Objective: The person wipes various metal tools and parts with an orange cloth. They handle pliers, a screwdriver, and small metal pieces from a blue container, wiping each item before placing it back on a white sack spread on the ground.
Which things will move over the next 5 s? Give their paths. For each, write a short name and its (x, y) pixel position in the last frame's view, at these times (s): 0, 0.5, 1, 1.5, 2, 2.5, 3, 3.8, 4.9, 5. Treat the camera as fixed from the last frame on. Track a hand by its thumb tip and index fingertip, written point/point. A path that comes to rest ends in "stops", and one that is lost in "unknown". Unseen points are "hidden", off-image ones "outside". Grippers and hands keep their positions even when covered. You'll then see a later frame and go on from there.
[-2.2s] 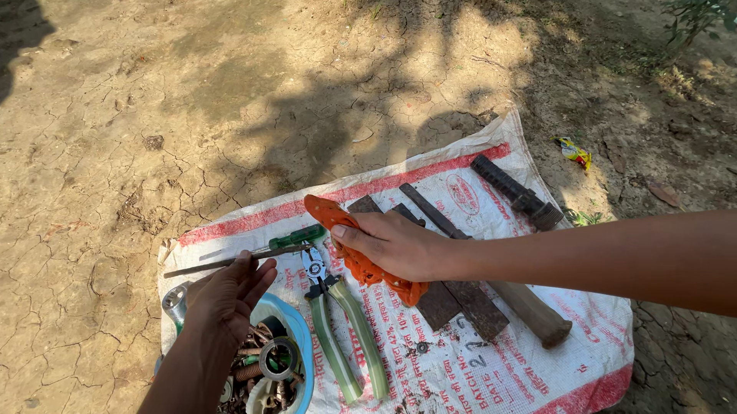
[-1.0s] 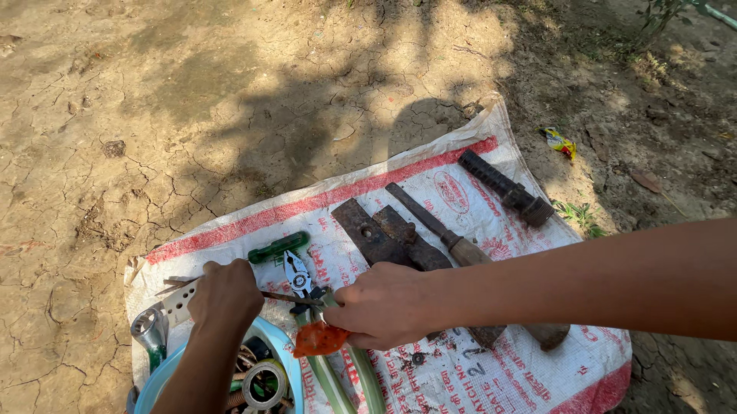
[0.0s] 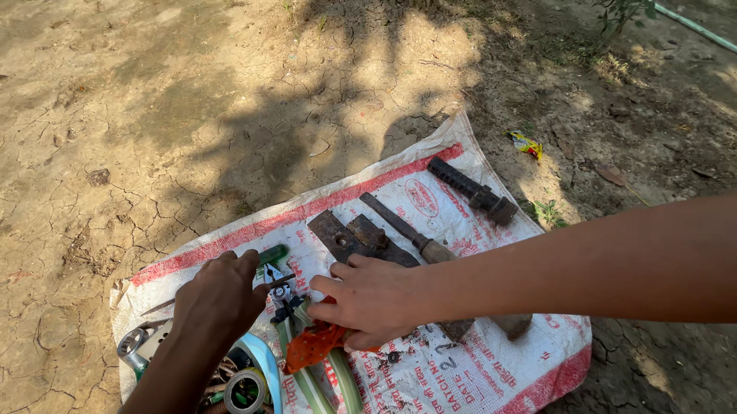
orange cloth: (316, 345) (355, 306) stops
thin metal file: (236, 298) (229, 299) (221, 300) stops
wooden-handled file: (440, 258) (440, 258) (437, 256) (464, 261) (453, 248) stops
rusty flat bar with peg: (397, 259) (397, 259) (397, 259) (397, 259) (397, 259) (401, 266) (401, 268) (398, 284) (414, 230) (414, 230)
rusty flat bar with hole: (351, 251) (351, 251) (351, 251) (351, 251) (351, 251) (354, 273) (347, 276) (344, 287) (346, 268) (347, 267)
left hand: (269, 290)/(250, 269) (338, 278)/(325, 235) (388, 243)/(365, 219) (388, 245)/(366, 230) (390, 245)/(366, 229) (339, 230)/(312, 230) (340, 240)/(281, 245) (345, 267)/(312, 264) (344, 262)/(317, 255) (347, 260)/(317, 250)
right hand: (357, 351)/(321, 316) (412, 240)/(397, 200) (406, 256)/(411, 228) (435, 255)/(438, 230) (426, 249)/(433, 225) (384, 276)/(377, 248) (373, 260)/(383, 227) (364, 260)/(389, 247) (351, 298)/(365, 287) (361, 301)/(364, 298)

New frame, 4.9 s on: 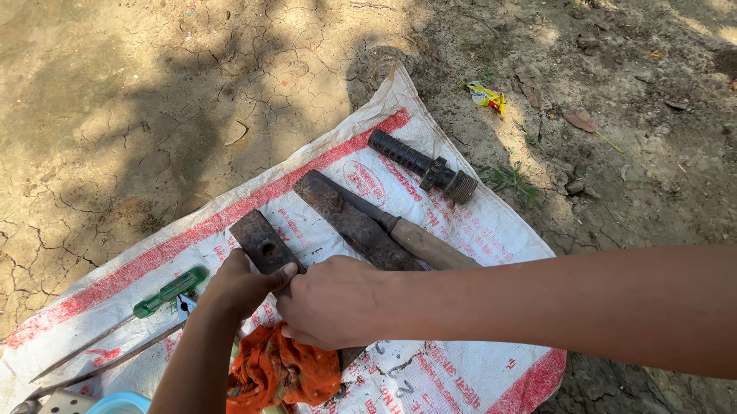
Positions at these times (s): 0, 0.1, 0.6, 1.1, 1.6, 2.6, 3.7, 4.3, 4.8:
orange cloth: (283, 368) (283, 368) (283, 368) (283, 370) (252, 353) (248, 355) (193, 306) (195, 314) (201, 317)
thin metal file: (117, 361) (117, 361) (117, 361) (117, 361) (117, 361) (117, 361) (110, 343) (120, 361) (91, 387)
green-handled pliers: (188, 307) (188, 307) (188, 307) (188, 307) (188, 307) (262, 368) stops
rusty flat bar with hole: (294, 282) (294, 282) (318, 285) (326, 277) stops
green-handled screwdriver: (136, 313) (136, 313) (136, 313) (136, 313) (136, 313) (136, 313) (131, 318) (119, 340) (102, 335)
left hand: (294, 271)/(264, 263) (296, 269)/(262, 258) (302, 274)/(265, 246) (265, 330)/(253, 340) outside/(127, 358) (216, 389)/(236, 351) (149, 316)/(162, 279) (134, 338)/(121, 321) (131, 355)/(133, 350)
right hand: (294, 331)/(313, 310) (310, 328)/(315, 321) (340, 307)/(339, 294) (297, 378)/(289, 289) (207, 298)/(215, 284) (258, 358)/(269, 322) (206, 305)/(225, 291) (215, 314)/(216, 296) (218, 312)/(222, 296)

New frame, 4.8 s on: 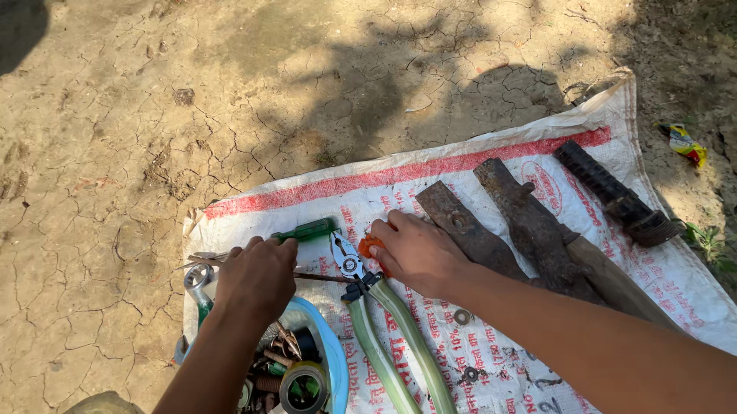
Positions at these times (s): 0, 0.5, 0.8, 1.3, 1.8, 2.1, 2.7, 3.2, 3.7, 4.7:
orange cloth: (371, 247) (415, 272) (423, 262) (415, 264) (412, 259) (412, 259) (408, 255) (412, 304) (402, 280) (342, 250)
thin metal file: (271, 271) (262, 276) (262, 276) (269, 262) (253, 251) (228, 260) stops
green-handled pliers: (378, 322) (363, 295) (374, 311) (377, 311) (377, 311) (374, 309) (389, 303) (409, 304) (400, 326) (320, 304)
left hand: (289, 261)/(288, 259) (407, 334)/(400, 288) (408, 316)/(401, 287) (324, 265)/(335, 266) (301, 243)/(303, 242) (360, 240)/(328, 248) (363, 222)/(330, 221) (344, 151)/(351, 207) (292, 152)/(346, 206) (256, 188)/(316, 230)
right hand: (373, 251)/(377, 239) (434, 308)/(424, 270) (426, 336)/(427, 276) (411, 280)/(413, 264) (409, 280)/(409, 260) (408, 281)/(409, 261) (412, 247)/(409, 245) (391, 331)/(414, 297) (405, 304)/(388, 262) (343, 227)/(336, 259)

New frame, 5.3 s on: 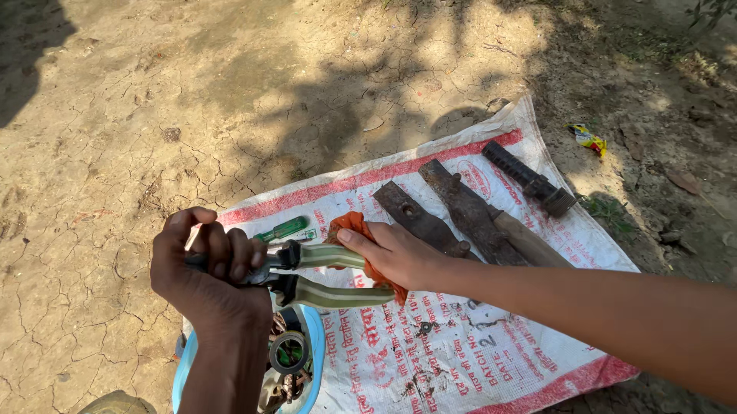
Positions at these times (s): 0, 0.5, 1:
orange cloth: (366, 247) (468, 233) (439, 299)
green-handled pliers: (302, 274) (400, 240) (364, 299)
left hand: (178, 221)/(209, 227) (318, 199)/(355, 221) (353, 317)/(343, 317)
right hand: (342, 234)/(356, 258) (430, 243)/(440, 238) (411, 309)/(433, 308)

